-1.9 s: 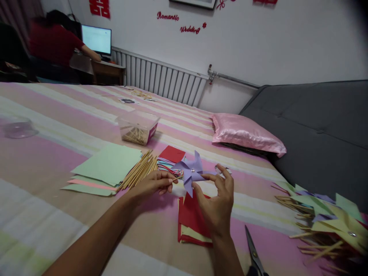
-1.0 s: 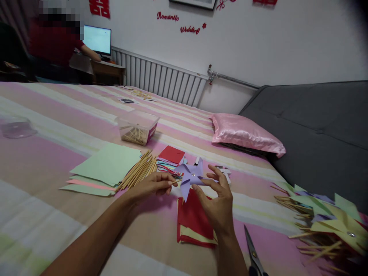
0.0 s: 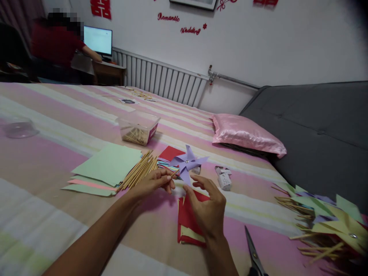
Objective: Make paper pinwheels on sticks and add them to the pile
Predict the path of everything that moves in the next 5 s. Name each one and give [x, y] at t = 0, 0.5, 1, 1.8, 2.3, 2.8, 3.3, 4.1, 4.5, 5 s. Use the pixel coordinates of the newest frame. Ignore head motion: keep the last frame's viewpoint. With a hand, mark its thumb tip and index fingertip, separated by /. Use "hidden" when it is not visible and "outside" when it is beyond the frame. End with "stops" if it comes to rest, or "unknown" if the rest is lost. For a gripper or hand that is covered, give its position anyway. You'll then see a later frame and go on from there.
purple paper pinwheel on a stick: [186, 163] [187, 163] [188, 164] [197, 178] [197, 179] [199, 179] [195, 165] [187, 154] stops
left hand: [173, 177]/[175, 180] [175, 181]/[176, 182] [176, 180]/[176, 183] [181, 195]/[178, 197] [182, 198]/[179, 200] [181, 196]/[182, 201] [179, 192]/[178, 194] [178, 185]/[177, 186] [178, 187]/[176, 187] [178, 189]/[175, 189]
right hand: [188, 185]/[191, 177] [188, 186]/[187, 182] [202, 183]/[201, 181] [198, 181]/[198, 178] [198, 181]/[198, 179] [202, 180]/[202, 178] [216, 177]/[214, 172] [194, 181]/[196, 178] [191, 183]/[192, 181] [192, 181]/[192, 181]

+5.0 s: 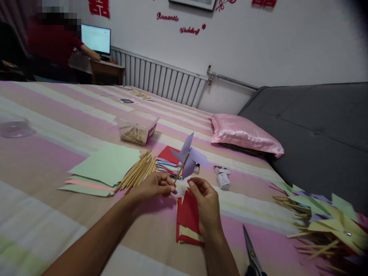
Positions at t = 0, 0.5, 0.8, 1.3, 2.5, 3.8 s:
right hand: [190, 181]/[190, 180] [189, 182]/[189, 181] [189, 182]/[189, 181] [186, 184]/[186, 182] [183, 186]/[182, 185] [182, 185]/[183, 177]

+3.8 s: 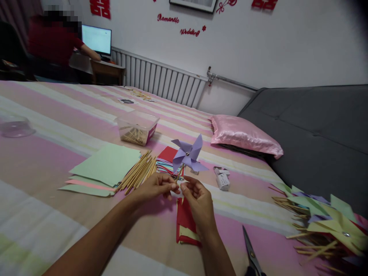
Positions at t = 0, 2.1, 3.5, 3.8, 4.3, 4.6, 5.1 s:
purple paper pinwheel on a stick: [187, 156] outside stops
right hand: [182, 186]/[184, 178] outside outside outside outside outside [203, 193]/[208, 182]

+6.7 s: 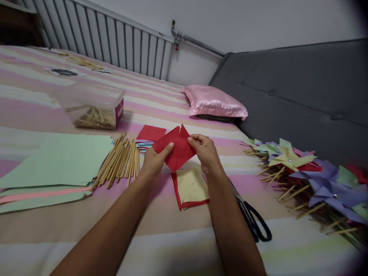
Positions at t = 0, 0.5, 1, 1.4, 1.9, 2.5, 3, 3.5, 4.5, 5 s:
red paper square with diagonal cuts: [177, 148] [167, 143] [171, 142] [173, 145] [168, 147] [169, 146] [170, 147] [170, 148] [171, 145] [172, 144]
left hand: [176, 143]/[175, 140] [164, 139]/[161, 135] [166, 139]/[165, 136] [164, 138]/[167, 146] [167, 143]/[167, 148] [169, 143]/[169, 146] [170, 144]/[170, 147] [171, 146]/[169, 149] [173, 148]/[173, 148] [172, 147]/[170, 148]
right hand: [187, 138]/[187, 138] [193, 155]/[179, 139] [178, 155]/[171, 152] [181, 155]/[178, 157] [176, 160]/[174, 156] [173, 151]/[176, 153] [175, 151]/[178, 153] [175, 152]/[178, 153] [175, 146]/[174, 139] [180, 137]/[181, 128]

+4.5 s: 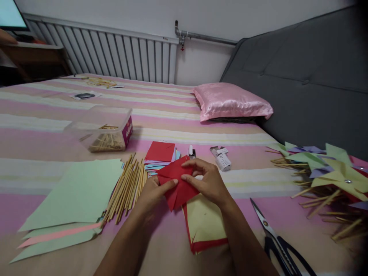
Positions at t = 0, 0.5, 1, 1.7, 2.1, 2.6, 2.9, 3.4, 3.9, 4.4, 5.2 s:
red paper square with diagonal cuts: [178, 182] [179, 182] [160, 170] [164, 172] [165, 171] [168, 172] [168, 172] [169, 174] [173, 177] [177, 188] [178, 200]
left hand: [182, 181]/[182, 177] [180, 180]/[178, 178] [160, 169]/[158, 164] [167, 171]/[165, 171] [169, 171]/[167, 169] [171, 172]/[170, 168] [173, 173]/[171, 171] [173, 174]/[170, 174] [179, 176]/[175, 176] [172, 176]/[174, 181] [184, 198]/[183, 198]
right hand: [184, 176]/[183, 167] [189, 166]/[190, 152] [185, 180]/[179, 175] [173, 187]/[172, 187] [175, 176]/[175, 178] [177, 175]/[180, 178] [177, 173]/[183, 179] [176, 175]/[185, 177] [179, 177]/[183, 165] [184, 185]/[181, 171] [184, 198]/[181, 183]

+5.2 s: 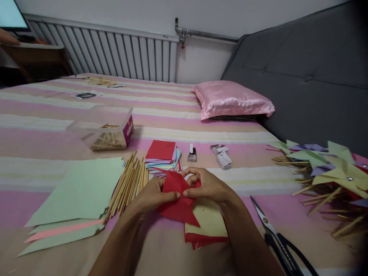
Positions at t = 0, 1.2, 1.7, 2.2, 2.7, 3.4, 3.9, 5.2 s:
red paper square with diagonal cuts: [178, 197] [174, 184] [165, 174] [163, 174] [163, 173] [167, 171] [168, 171] [170, 172]
left hand: [184, 195]/[183, 195] [178, 178]/[177, 173] [167, 172]/[166, 169] [163, 171]/[162, 168] [165, 169]/[164, 168] [171, 171]/[169, 167] [172, 172]/[172, 167] [172, 174]/[170, 175]
right hand: [184, 195]/[181, 181] [185, 168]/[184, 162] [192, 163]/[194, 158] [170, 190]/[165, 184] [170, 176]/[171, 177] [173, 172]/[179, 178] [174, 172]/[180, 179] [174, 171]/[184, 168]

